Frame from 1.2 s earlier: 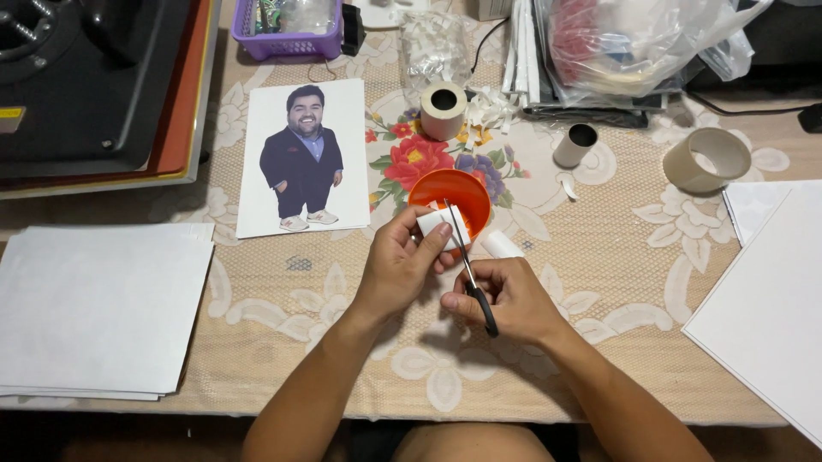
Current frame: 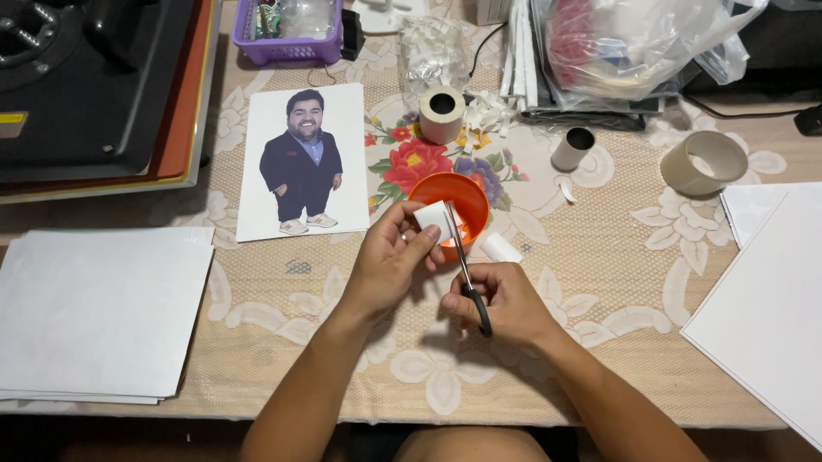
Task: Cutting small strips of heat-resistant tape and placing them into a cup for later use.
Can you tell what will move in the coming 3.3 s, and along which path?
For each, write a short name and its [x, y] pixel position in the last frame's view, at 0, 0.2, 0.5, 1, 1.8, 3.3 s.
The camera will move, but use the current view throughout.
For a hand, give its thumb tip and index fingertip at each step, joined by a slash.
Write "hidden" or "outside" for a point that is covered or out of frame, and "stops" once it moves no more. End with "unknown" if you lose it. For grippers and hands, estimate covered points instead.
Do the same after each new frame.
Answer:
left hand: [432, 230]/[436, 213] [440, 237]/[439, 218] [446, 240]/[445, 225] [441, 235]/[437, 216] [446, 238]/[440, 220] [427, 211]/[421, 218]
right hand: [434, 305]/[446, 307] [436, 304]/[447, 304] [437, 306]/[448, 306] [437, 297]/[451, 302] [437, 306]/[450, 306] [446, 289]/[453, 309]

